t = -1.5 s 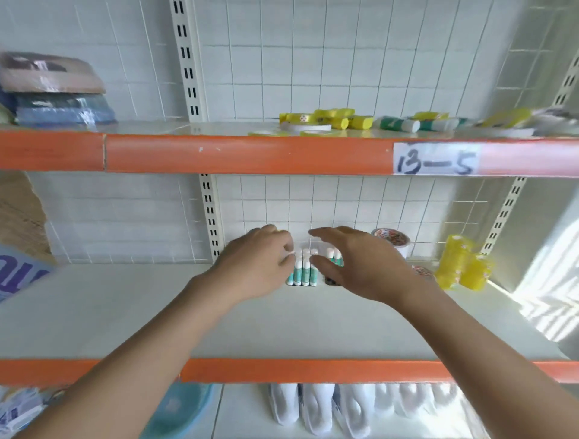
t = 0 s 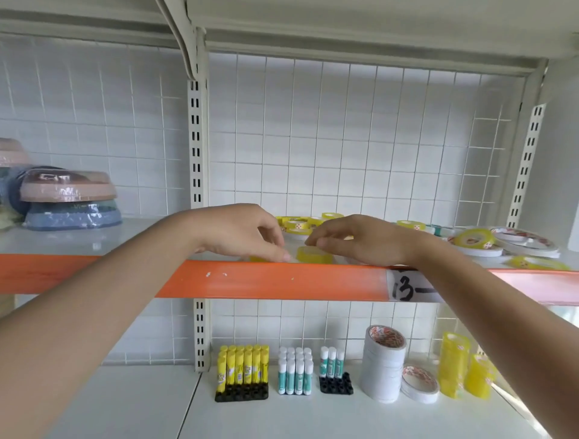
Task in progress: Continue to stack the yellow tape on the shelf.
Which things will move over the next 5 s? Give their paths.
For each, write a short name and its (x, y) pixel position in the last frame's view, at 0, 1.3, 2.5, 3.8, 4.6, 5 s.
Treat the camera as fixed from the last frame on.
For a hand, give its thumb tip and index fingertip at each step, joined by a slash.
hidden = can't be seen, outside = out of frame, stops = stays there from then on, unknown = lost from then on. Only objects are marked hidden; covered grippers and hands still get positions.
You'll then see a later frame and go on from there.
small yellow tape roll: (260, 258) (343, 411) outside (478, 436) stops
small yellow tape roll: (314, 255) (407, 404) outside (515, 388) (492, 362) (490, 361)
left hand: (291, 259)/(286, 254) (356, 431)/(352, 388) outside/(458, 431) outside stops
right hand: (313, 243)/(304, 248) (398, 414)/(409, 409) outside (507, 395)/(509, 389) (483, 366)/(487, 362) (482, 367)/(487, 362)

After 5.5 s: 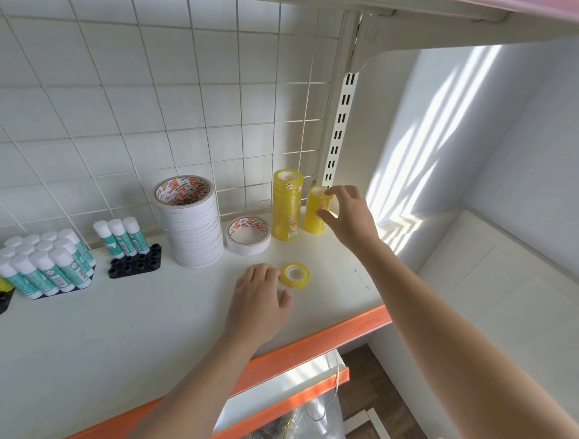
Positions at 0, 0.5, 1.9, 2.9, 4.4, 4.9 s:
small yellow tape roll: (295, 274) (295, 275) (322, 191) stops
left hand: (284, 290)/(277, 282) (283, 293)/(273, 286) (283, 292)/(276, 285) (283, 292)/(276, 286) (243, 262)/(232, 235) unknown
right hand: (320, 212)/(327, 195) (291, 287)/(299, 269) (316, 195)/(323, 190) (313, 199)/(322, 194) (273, 238)/(286, 193) unknown

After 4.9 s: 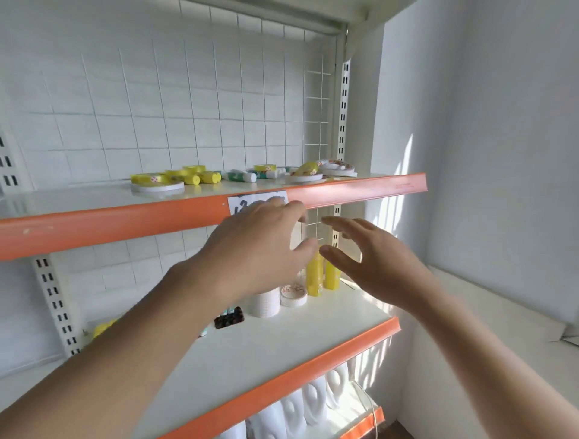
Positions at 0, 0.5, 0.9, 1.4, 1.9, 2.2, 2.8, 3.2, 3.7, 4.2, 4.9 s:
thin white tape roll: (303, 178) (303, 178) (303, 178) (310, 176) (272, 137) (253, 195) (237, 337) (274, 336) (301, 324) (306, 307) (295, 283)
yellow tape roll: (307, 169) (307, 169) (307, 169) (309, 167) (319, 140) (313, 195) (294, 318) (313, 323) (325, 314) (323, 315) (321, 316)
left hand: (319, 232)/(311, 213) (285, 165)/(280, 156) (301, 175)/(294, 175) (310, 176)/(291, 176) (284, 153)/(261, 143) (262, 222)/(234, 213) (243, 358)/(222, 357) (280, 349)/(264, 347) (306, 334)/(292, 331) (301, 331)/(291, 314) (294, 336)/(286, 333)
right hand: (320, 249)/(318, 217) (314, 175)/(313, 147) (312, 167)/(302, 162) (302, 163)/(304, 164) (311, 143)/(322, 139) (311, 191)/(320, 192) (285, 328)/(300, 319) (307, 330)/(317, 325) (326, 320)/(325, 312) (315, 320)/(316, 316) (300, 292)/(302, 288)

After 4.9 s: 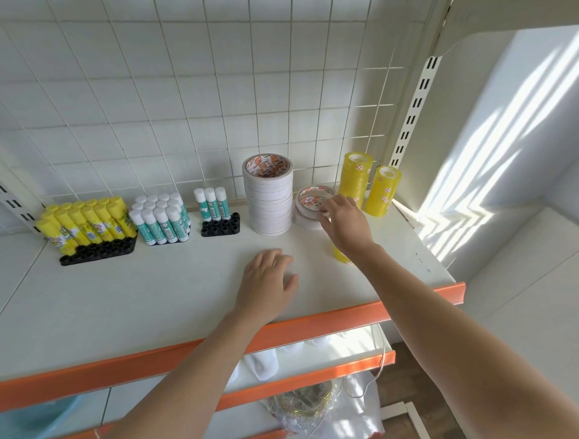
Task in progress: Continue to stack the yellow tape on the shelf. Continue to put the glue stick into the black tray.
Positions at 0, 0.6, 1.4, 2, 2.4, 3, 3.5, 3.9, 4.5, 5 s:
yellow tape roll: (342, 255) (342, 255) (348, 251) (359, 235) (380, 178) (360, 156) stops
left hand: (293, 277)/(287, 265) (293, 276)/(289, 264) (291, 277)/(286, 270) (313, 273)/(313, 273) (320, 275)/(324, 271) (321, 270)/(325, 270) (322, 271)/(325, 272) (323, 266)/(326, 262) (274, 202)/(272, 213) unknown
right hand: (322, 215)/(326, 209) (318, 215)/(321, 212) (342, 252)/(353, 250) (357, 249)/(364, 238) (370, 187)/(380, 178) (357, 160)/(364, 156) (354, 164)/(362, 158) (356, 165)/(363, 153) (319, 205)/(331, 162) unknown

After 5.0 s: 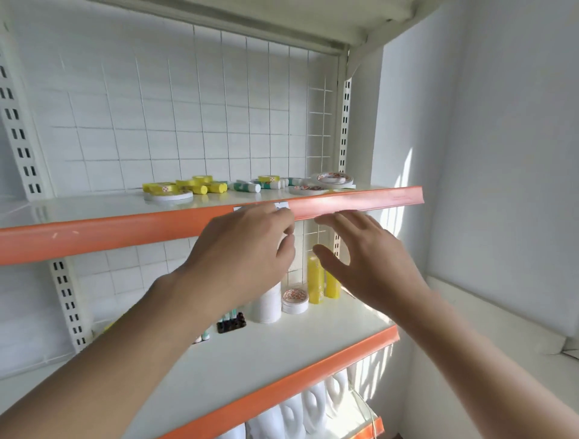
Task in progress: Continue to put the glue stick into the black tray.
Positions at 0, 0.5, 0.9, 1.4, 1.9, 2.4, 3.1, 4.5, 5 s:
green and white glue stick: (247, 187) (250, 186) (253, 186) (256, 185) (268, 176) (268, 167) (224, 363) (237, 347) (241, 318)
thin white tape roll: (308, 190) (308, 190) (308, 190) (301, 187) (295, 175) (288, 167) (265, 338) (273, 347) (273, 347)
left hand: (294, 223)/(293, 226) (297, 162)/(294, 162) (287, 174)/(288, 171) (247, 183)/(258, 183) (267, 173)/(266, 173) (268, 166)/(262, 161) (221, 360)/(216, 357) (242, 342)/(236, 342) (220, 380)/(221, 376)
right hand: (315, 244)/(316, 218) (315, 178)/(316, 158) (306, 183)/(306, 174) (295, 186)/(295, 188) (298, 165)/(300, 170) (289, 169)/(292, 170) (266, 355)/(274, 352) (239, 331)/(244, 331) (238, 308)/(243, 303)

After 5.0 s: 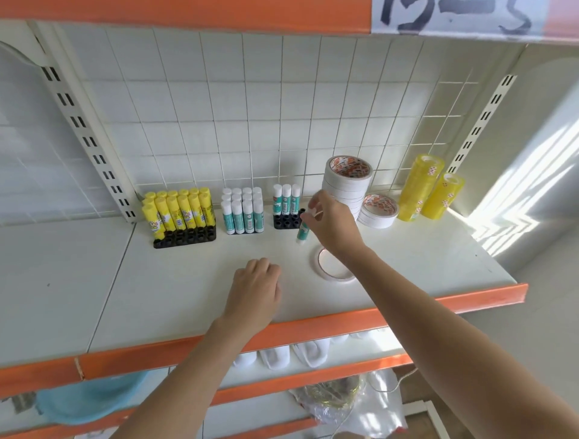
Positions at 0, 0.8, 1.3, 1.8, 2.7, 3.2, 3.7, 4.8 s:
green and white glue stick: (306, 226) (304, 203) stops
thin white tape roll: (336, 263) (336, 263) (336, 263) (336, 263) (336, 263) (331, 263) (356, 252) (375, 204)
left hand: (270, 290)/(272, 286) (271, 284)/(273, 284) (271, 285)/(273, 283) (270, 285)/(274, 283) (269, 289)/(271, 284) (265, 294)/(270, 283) (282, 287)/(285, 285) (344, 274)/(344, 280)
right hand: (304, 213)/(311, 207) (310, 195)/(311, 194) (313, 197)/(310, 195) (316, 212)/(308, 201) (328, 245)/(319, 234) (320, 279)/(332, 272) (360, 262)/(362, 259) (384, 212)/(379, 207)

